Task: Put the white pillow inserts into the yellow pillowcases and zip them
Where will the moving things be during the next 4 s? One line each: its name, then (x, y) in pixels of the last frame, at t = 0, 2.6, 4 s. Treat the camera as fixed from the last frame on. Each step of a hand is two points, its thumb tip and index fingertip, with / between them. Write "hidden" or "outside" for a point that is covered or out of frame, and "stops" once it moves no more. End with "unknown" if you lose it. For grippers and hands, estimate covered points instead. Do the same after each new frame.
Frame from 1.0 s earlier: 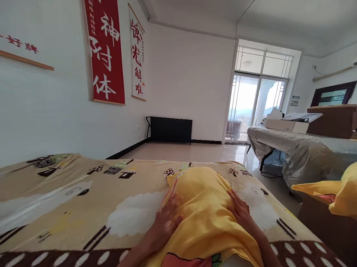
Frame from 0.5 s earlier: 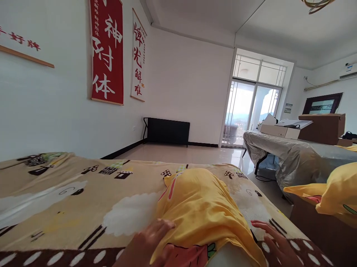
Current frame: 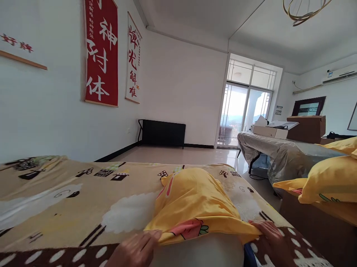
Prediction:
yellow pillowcase with rabbit print: (196, 204) (193, 180) (193, 180)
white pillow insert: (200, 252) (197, 223) (191, 198)
left hand: (149, 249)/(166, 235) (156, 231)/(164, 229) (201, 208)/(203, 211)
right hand: (255, 232)/(247, 226) (245, 225)/(240, 210) (211, 204)/(208, 211)

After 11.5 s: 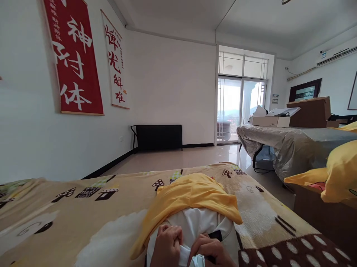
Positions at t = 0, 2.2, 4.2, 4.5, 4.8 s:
yellow pillowcase with rabbit print: (192, 194) (196, 208) (189, 206) (183, 205) (171, 196)
white pillow insert: (192, 231) outside outside (191, 256) (181, 248)
left hand: (175, 238)/(179, 247) (188, 210)/(192, 206) (189, 221)/(191, 215) (190, 222)/(194, 215) (207, 233)/(206, 221)

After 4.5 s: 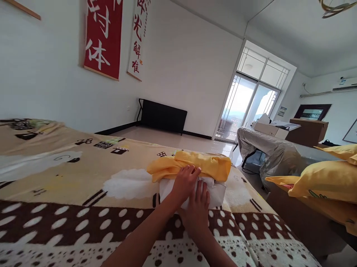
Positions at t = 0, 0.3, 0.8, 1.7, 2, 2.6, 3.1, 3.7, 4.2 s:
yellow pillowcase with rabbit print: (192, 164) (192, 152) (184, 141) (191, 140) (192, 136) (193, 128) (191, 136) (184, 132) (174, 144)
white pillow insert: (192, 193) (192, 183) (187, 176) (192, 178) (193, 175) (208, 173) (205, 168) (194, 169) (203, 170)
left hand: (196, 174)/(199, 171) (212, 175)/(211, 171) (215, 167)/(216, 163) (174, 152)/(175, 147) (177, 150)/(180, 146) (198, 156)/(204, 148) (182, 154)/(184, 146) (149, 146)/(155, 140) (189, 156)/(196, 142)
right hand: (179, 204)/(191, 184) (194, 181)/(196, 171) unknown

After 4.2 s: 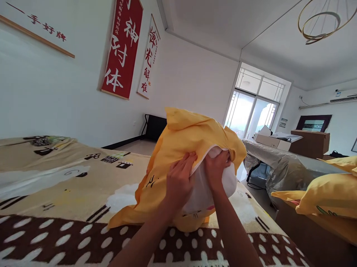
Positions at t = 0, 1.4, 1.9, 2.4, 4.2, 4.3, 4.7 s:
yellow pillowcase with rabbit print: (178, 159) (133, 152) (157, 117) (178, 181) (176, 214) (176, 214) (176, 217)
white pillow insert: (205, 184) (186, 149) (189, 159) (191, 168) (188, 200) stops
left hand: (191, 170)/(198, 157) (195, 165)/(201, 150) unknown
right hand: (206, 150)/(220, 146) (220, 125)/(201, 111) (243, 136)/(241, 136) (228, 157)/(232, 161) (249, 203)/(247, 213) unknown

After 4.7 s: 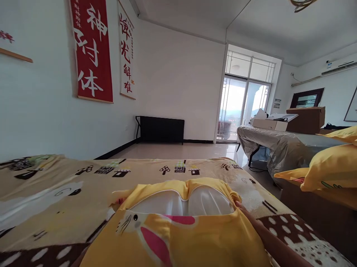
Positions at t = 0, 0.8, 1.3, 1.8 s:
yellow pillowcase with rabbit print: (181, 220) (180, 232) (182, 221) (180, 225)

